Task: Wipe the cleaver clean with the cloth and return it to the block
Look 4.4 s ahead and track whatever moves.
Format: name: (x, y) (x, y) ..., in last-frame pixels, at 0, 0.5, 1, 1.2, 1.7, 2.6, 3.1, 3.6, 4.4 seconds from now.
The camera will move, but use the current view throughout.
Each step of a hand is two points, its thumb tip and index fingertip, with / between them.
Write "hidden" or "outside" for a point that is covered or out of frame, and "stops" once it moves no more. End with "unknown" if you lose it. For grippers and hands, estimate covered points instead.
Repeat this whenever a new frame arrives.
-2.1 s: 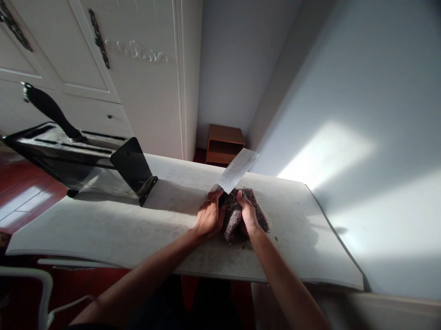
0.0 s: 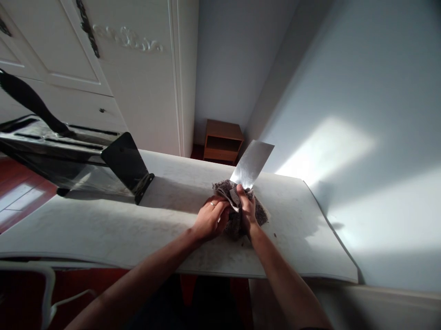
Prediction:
steel cleaver with black handle: (246, 175) (247, 175) (251, 176) (255, 177) (252, 175) (257, 176) (259, 171) (252, 167) (241, 170)
left hand: (226, 211)/(232, 207) (229, 217)/(227, 216) (226, 217)/(222, 209) (224, 213)/(224, 207) (221, 209)/(220, 210) (223, 203)/(218, 204) (225, 203)/(214, 194) (225, 209)/(221, 201) (221, 208)/(220, 202)
right hand: (239, 185)/(236, 187) (239, 186)/(236, 188) (235, 189)/(235, 188) (233, 188)/(234, 188) (227, 196)/(228, 194) (221, 200)/(223, 195) (228, 192)/(231, 187) (228, 192)/(231, 188) (222, 198)/(221, 196)

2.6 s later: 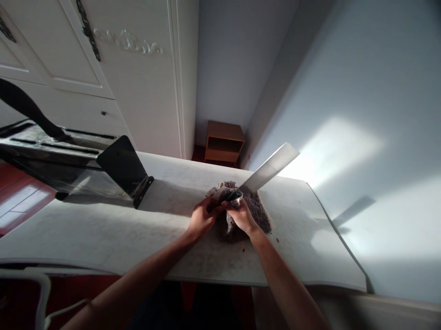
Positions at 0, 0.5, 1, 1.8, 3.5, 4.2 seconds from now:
steel cleaver with black handle: (258, 179) (260, 174) (253, 170) (242, 173) (233, 176) (232, 189)
gray-brown speckled cloth: (243, 211) (241, 212) (242, 211) (242, 212) hidden (252, 209)
left hand: (223, 207)/(218, 208) (225, 206)/(214, 197) (226, 213)/(221, 205) (221, 212)/(220, 205) (211, 213)/(214, 205) (208, 216)/(213, 211)
right hand: (221, 204)/(223, 198) (228, 196)/(232, 190) (228, 196)/(231, 192) (222, 202)/(221, 200) unknown

